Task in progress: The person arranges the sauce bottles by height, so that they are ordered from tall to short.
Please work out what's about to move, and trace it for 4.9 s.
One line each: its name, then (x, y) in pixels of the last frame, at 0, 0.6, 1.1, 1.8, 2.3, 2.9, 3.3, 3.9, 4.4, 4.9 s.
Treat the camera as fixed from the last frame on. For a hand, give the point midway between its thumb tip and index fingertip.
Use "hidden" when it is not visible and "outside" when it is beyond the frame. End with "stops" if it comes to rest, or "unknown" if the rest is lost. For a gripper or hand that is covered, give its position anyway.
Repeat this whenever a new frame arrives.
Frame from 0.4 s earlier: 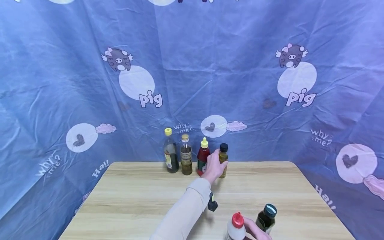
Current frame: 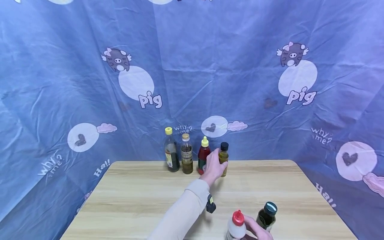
white squeeze bottle with red cap: (236, 230) (237, 230) (239, 228) (250, 215) (261, 180) (257, 158) (252, 155) (245, 159) (242, 164) (241, 164)
left hand: (229, 157) (231, 166) (243, 196) (254, 215) (269, 222) (276, 220) (275, 221) (274, 220) stops
right hand: (237, 230) (237, 229) (240, 226) (253, 216) (266, 182) (262, 158) (256, 154) (249, 157) (245, 162) (244, 164)

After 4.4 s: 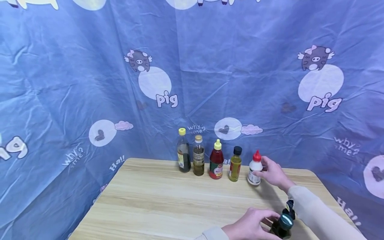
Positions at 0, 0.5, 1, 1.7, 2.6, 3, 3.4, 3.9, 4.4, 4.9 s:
short dark bottle with teal cap: (281, 229) (281, 229) (281, 229) (281, 229) (277, 211) (271, 194) (270, 184) (272, 180) (273, 177) (272, 175)
left hand: (287, 232) (287, 231) (287, 232) (288, 232) (287, 213) (281, 194) (280, 185) (281, 181) stops
right hand: (259, 169) (258, 171) (258, 170) (262, 171) (294, 187) (298, 202) (292, 217) (286, 227) (285, 231) (286, 235)

